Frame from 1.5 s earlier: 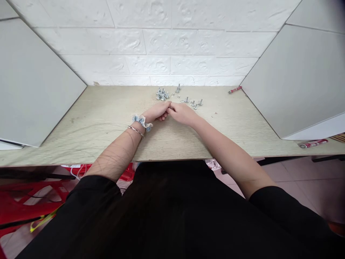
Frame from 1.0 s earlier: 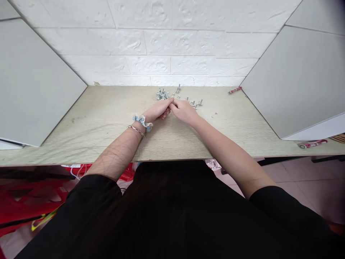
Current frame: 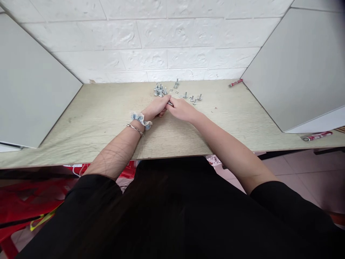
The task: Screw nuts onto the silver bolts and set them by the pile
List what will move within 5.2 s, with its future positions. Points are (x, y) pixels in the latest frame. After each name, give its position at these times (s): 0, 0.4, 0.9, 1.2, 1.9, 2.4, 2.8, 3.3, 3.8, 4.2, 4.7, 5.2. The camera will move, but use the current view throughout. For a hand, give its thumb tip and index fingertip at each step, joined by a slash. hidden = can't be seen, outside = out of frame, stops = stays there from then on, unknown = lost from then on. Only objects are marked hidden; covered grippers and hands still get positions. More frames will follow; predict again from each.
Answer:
silver bolt: (170, 104) (169, 101) (165, 96) (168, 98) hidden hidden (171, 100) (171, 101) (171, 102) hidden hidden hidden
left hand: (171, 96)/(165, 106) (171, 95)/(163, 103) (167, 87)/(162, 99) (168, 90)/(163, 101) (168, 91)/(164, 102) (169, 91)/(165, 103) (169, 96)/(170, 104) (169, 98)/(170, 105) (167, 100)/(171, 108) stops
right hand: (166, 104)/(165, 107) (166, 100)/(165, 107) (167, 95)/(167, 101) (168, 101)/(166, 100) (167, 98)/(168, 106) (167, 98)/(168, 104) (167, 101)/(164, 98) (168, 102)/(166, 102) (169, 106)/(168, 104) stops

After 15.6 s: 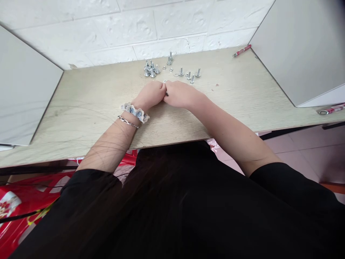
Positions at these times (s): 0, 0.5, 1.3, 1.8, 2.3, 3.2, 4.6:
silver bolt: (166, 93) (166, 94) (163, 79) hidden hidden (159, 80) (159, 81)
left hand: (164, 86)/(164, 94) (163, 87)/(164, 94) (158, 68)/(166, 86) (162, 78)/(157, 87) (163, 70)/(159, 88) (166, 73)/(160, 84) (166, 76)/(158, 84)
right hand: (166, 97)/(165, 95) (166, 98)/(164, 95) (163, 81)/(160, 78) (159, 81)/(160, 86) (157, 77)/(161, 86) (159, 82)/(161, 83) (160, 81)/(162, 81)

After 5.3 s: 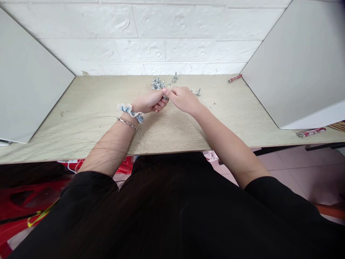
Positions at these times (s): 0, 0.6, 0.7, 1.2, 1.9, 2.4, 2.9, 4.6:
silver bolt: (165, 96) (164, 94) (164, 94) (166, 97) (171, 107) (174, 113) (170, 95) hidden
right hand: (163, 90)/(169, 100) (164, 90)/(168, 96) (163, 89)/(169, 100) (163, 90)/(170, 100) (166, 101)/(163, 100) (173, 93)/(173, 98) (169, 84)/(172, 101) (164, 90)/(166, 98)

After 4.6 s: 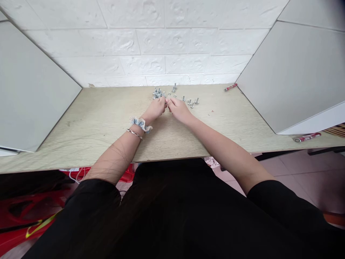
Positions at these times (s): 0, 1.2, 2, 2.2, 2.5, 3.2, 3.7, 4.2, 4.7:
left hand: (164, 99)/(165, 107) (165, 94)/(167, 106) (165, 92)/(167, 105) (168, 93)/(170, 107) (166, 92)/(169, 104) (166, 91)/(167, 101) (168, 90)/(168, 101) (168, 91)/(168, 101) (171, 94)/(171, 103)
right hand: (165, 100)/(167, 107) (162, 99)/(168, 104) (163, 95)/(167, 105) (166, 91)/(168, 106) (166, 88)/(165, 104) (165, 91)/(166, 104) (165, 90)/(169, 103) (170, 87)/(171, 105) (173, 89)/(170, 102)

